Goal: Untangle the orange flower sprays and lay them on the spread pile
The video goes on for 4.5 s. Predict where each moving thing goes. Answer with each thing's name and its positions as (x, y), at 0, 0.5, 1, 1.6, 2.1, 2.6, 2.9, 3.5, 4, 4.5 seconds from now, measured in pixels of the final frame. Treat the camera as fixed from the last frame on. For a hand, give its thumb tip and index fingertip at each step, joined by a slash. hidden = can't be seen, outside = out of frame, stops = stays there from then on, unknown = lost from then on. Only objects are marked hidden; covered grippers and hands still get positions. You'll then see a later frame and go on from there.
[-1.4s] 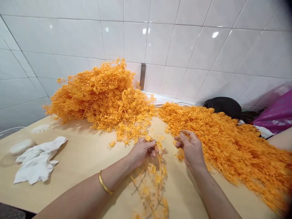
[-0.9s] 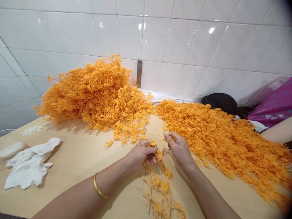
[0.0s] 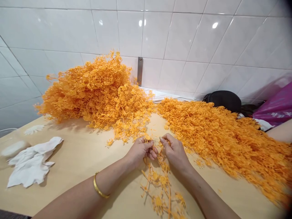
orange flower spray with branching stem: (161, 179) (157, 178) (152, 180) (149, 180) (148, 188) (146, 174) (166, 172) (154, 155) (160, 159) (167, 150)
left hand: (156, 142)/(155, 145) (156, 142)/(154, 144) (160, 142)/(155, 145) (159, 145)/(155, 147) (159, 141)/(155, 146) (145, 126)/(148, 136) (159, 142)/(158, 141) (153, 135)/(151, 138) (152, 134)/(152, 139) (150, 133)/(147, 139)

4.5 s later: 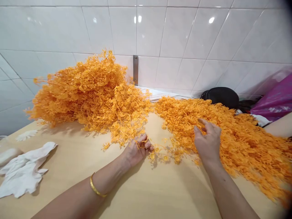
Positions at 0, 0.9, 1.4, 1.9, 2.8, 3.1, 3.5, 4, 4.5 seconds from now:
orange flower spray with branching stem: (163, 152) (175, 144) (184, 152) (230, 201) (161, 193) (160, 193) (168, 209) (171, 206) (166, 200)
left hand: (147, 135)/(143, 141) (148, 138)/(145, 136) (140, 139)/(138, 125) (123, 139)/(133, 130) outside outside outside outside/(196, 216) (185, 207)/(185, 210)
right hand: (196, 126)/(198, 122) (183, 130)/(186, 138) (195, 127)/(195, 133) (226, 157)/(222, 163) outside/(206, 217) outside outside outside/(194, 205) outside

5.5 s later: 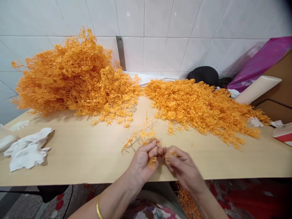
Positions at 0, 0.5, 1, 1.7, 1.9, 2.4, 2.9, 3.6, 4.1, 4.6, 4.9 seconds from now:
orange flower spray with branching stem: (144, 140) (144, 137) (139, 129) (149, 135) (151, 135) (151, 135) (153, 139) (157, 141) (147, 137) (145, 138) (148, 137)
left hand: (155, 140)/(156, 141) (155, 136)/(157, 137) (151, 133)/(151, 135) (176, 164)/(165, 133) (168, 151)/(167, 136) (163, 133)/(162, 132) (168, 136)/(169, 136) (168, 140)/(168, 143) (160, 141)/(156, 145) (163, 147)/(160, 154) (158, 144)/(154, 151)
right hand: (170, 155)/(171, 164) (158, 163)/(154, 145) (162, 169)/(164, 183) (164, 148)/(160, 137) (167, 149)/(161, 140) (176, 158)/(177, 151) (165, 147)/(164, 151) (171, 178)/(180, 191) (185, 140)/(179, 130) (151, 141)/(148, 139) (157, 127)/(157, 134)

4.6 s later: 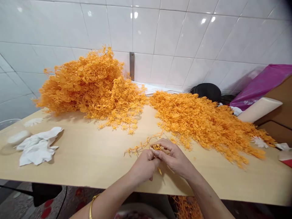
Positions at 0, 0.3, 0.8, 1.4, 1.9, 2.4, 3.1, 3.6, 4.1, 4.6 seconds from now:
orange flower spray with branching stem: (150, 147) (153, 146) (153, 139) (149, 144) (147, 147) (147, 149) (136, 149) (139, 155) (135, 149) (140, 154)
left hand: (167, 157)/(163, 165) (162, 154)/(158, 161) (158, 148)/(154, 158) (157, 156)/(153, 165) (158, 156)/(150, 165) (152, 167)/(148, 169) (136, 153)/(135, 159) (138, 158)/(138, 166) (130, 156)/(133, 144) (149, 128)/(147, 136)
right hand: (155, 150)/(152, 148) (161, 137)/(161, 144) (181, 119)/(181, 125) (151, 153)/(148, 147) (190, 121)/(190, 128) (177, 139)/(176, 131) (168, 137)/(167, 130) (153, 131)/(149, 127) (155, 132)/(156, 134) (165, 120)/(162, 124)

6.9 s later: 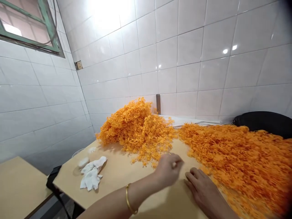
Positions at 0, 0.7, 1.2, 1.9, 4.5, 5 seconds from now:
orange flower spray with dense blossoms: hidden (158, 160) (155, 153) (154, 157) (217, 218) (183, 159)
left hand: (184, 163)/(186, 170) (155, 150)/(157, 147) (151, 137)/(155, 132) (149, 131)/(149, 128) (149, 152)/(150, 154) unknown
right hand: (187, 179)/(186, 184) (156, 140)/(156, 143) (160, 130)/(164, 135) (164, 145)/(162, 141) outside (200, 136)/(204, 145)

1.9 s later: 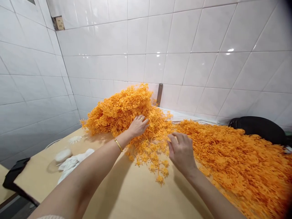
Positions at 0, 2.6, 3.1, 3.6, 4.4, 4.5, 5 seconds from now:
orange flower spray with dense blossoms: (154, 155) outside (220, 179) (187, 192) (155, 194) (155, 195) (201, 175)
left hand: (149, 124)/(149, 121) (147, 147)/(148, 150) unknown
right hand: (168, 142)/(165, 138) outside (259, 151)/(261, 165) (210, 147)/(200, 153) (201, 187)/(194, 181) (193, 190)/(187, 177) (221, 150)/(224, 158)

